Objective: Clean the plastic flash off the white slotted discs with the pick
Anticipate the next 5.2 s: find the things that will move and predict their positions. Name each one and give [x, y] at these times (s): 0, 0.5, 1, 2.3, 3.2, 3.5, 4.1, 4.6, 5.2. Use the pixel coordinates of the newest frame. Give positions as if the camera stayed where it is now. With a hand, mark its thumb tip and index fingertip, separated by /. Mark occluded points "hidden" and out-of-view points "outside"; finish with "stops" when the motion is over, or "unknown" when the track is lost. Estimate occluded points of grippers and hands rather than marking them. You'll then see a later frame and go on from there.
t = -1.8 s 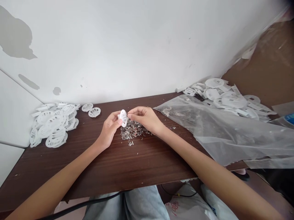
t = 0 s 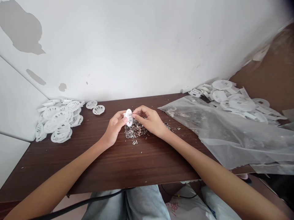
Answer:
white slotted plastic disc: [129, 118] [129, 117] [130, 115] [130, 120] [130, 123] [130, 124] [129, 125] [128, 119] [123, 114]
left hand: [127, 117]/[131, 113] [125, 115]/[131, 112] [124, 114]/[128, 111] [125, 115]/[124, 119] [130, 119]/[131, 118] [130, 118]/[131, 120] [129, 118]/[130, 122] [124, 117]/[131, 114] [123, 113]/[124, 111]
right hand: [132, 115]/[133, 115] [131, 116]/[133, 114] [134, 113]/[135, 110] [133, 118]/[136, 117] [132, 119]/[133, 118] [132, 120]/[133, 118] [131, 120]/[131, 118] [131, 116]/[133, 114] [148, 114]/[147, 116]

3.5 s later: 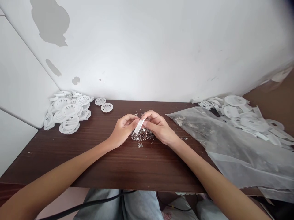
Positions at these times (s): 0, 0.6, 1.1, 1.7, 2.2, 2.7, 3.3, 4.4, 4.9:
white slotted plastic disc: [139, 125] [139, 126] [138, 120] [133, 115] [135, 117] [139, 121] [138, 120] [134, 118] [133, 119]
purple-handled metal pick: hidden hidden hidden [149, 115] [148, 115] [157, 106] [165, 116] [154, 120] [153, 123]
left hand: [141, 120]/[140, 121] [140, 119]/[139, 124] [135, 117]/[141, 115] [134, 114]/[134, 111] [135, 115]/[136, 114] [142, 126]/[140, 116] [142, 123]/[139, 116] [135, 116]/[135, 115] [135, 118]/[134, 120]
right hand: [142, 122]/[143, 120] [142, 122]/[141, 119] [142, 118]/[143, 116] [156, 118]/[155, 119] [151, 116]/[149, 117] [157, 106]/[157, 106] [165, 103]/[153, 114] [146, 119]/[146, 119] [144, 120]/[144, 122]

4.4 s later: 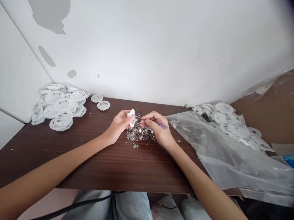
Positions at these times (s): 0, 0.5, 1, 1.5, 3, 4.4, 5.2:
white slotted plastic disc: [132, 118] [131, 119] [129, 116] [127, 116] [128, 119] stops
purple-handled metal pick: [152, 122] [151, 124] [151, 124] [147, 125] [149, 131] [146, 132] [149, 129]
left hand: [134, 116]/[133, 115] [133, 118]/[131, 119] [130, 112]/[128, 116] [124, 109]/[128, 114] [128, 113]/[129, 120] [123, 114]/[136, 119] [121, 110]/[135, 121]
right hand: [144, 119]/[143, 120] [142, 121]/[142, 123] [143, 121]/[143, 122] [140, 123]/[138, 123] [141, 128]/[140, 130] [138, 129]/[138, 131] [139, 126]/[139, 129]

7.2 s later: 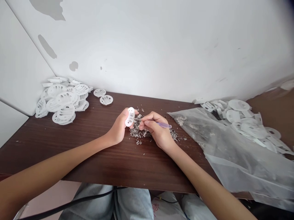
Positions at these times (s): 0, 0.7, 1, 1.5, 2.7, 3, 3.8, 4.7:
purple-handled metal pick: [153, 122] [154, 123] [153, 123] [154, 123] [152, 124] [152, 124] [145, 130] [152, 124]
left hand: [126, 107]/[138, 115] [127, 110]/[137, 113] [126, 109]/[137, 113] [125, 108]/[137, 114] [123, 107]/[135, 115] [123, 107]/[135, 115] [125, 109]/[134, 119] [128, 111]/[135, 112]
right hand: [143, 121]/[143, 122] [143, 120]/[143, 121] [144, 120]/[143, 121] [144, 120]/[143, 121] [141, 123]/[141, 123] [142, 123]/[141, 123] [136, 127]/[135, 129] [142, 120]/[141, 122]

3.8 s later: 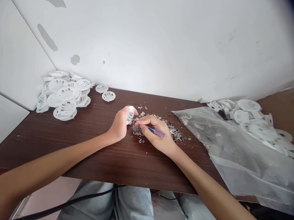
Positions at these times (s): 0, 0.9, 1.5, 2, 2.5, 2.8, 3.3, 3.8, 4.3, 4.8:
purple-handled metal pick: [149, 128] [156, 122] [157, 123] [157, 123] [158, 124] [158, 123] [157, 124] [155, 124] [150, 124] [149, 124]
left hand: [127, 106]/[137, 117] [132, 108]/[139, 109] [133, 108]/[138, 108] [133, 109]/[139, 109] [133, 109]/[138, 107] [131, 108]/[138, 107] [130, 108]/[137, 107] [129, 108]/[137, 107] [126, 108]/[134, 107] [126, 106]/[134, 107]
right hand: [140, 125]/[138, 127] [145, 118]/[144, 120] [147, 119]/[145, 120] [146, 119]/[145, 121] [147, 119]/[146, 120] [148, 119]/[146, 119] [147, 118]/[144, 120] [145, 119]/[143, 121] [141, 120]/[139, 120] [140, 119]/[138, 120]

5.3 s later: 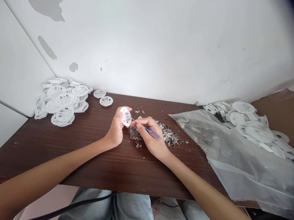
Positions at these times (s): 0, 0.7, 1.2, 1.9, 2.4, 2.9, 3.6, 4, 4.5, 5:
white slotted plastic disc: [126, 117] [127, 119] [127, 117] [134, 117] [142, 113] [135, 117] [134, 120] [130, 113] [128, 111] [131, 113]
purple-handled metal pick: [146, 128] [146, 129] [148, 127] [150, 124] [159, 119] [158, 121] [152, 124] [156, 115] [151, 121] [169, 115]
left hand: [122, 111]/[130, 111] [124, 115]/[133, 114] [124, 109]/[132, 113] [138, 115]/[132, 116] [138, 117]/[139, 116] [133, 110]/[134, 114] [142, 125]/[141, 118] [138, 117]/[136, 111] [133, 112]/[132, 109] [136, 116]/[138, 114]
right hand: [137, 124]/[135, 124] [137, 125]/[135, 126] [137, 123]/[136, 124] [137, 125]/[138, 117] [148, 115]/[146, 113] [148, 116]/[146, 114] [140, 124]/[141, 119] [153, 115]/[155, 101] [146, 119]/[140, 117] [161, 114]/[153, 112]

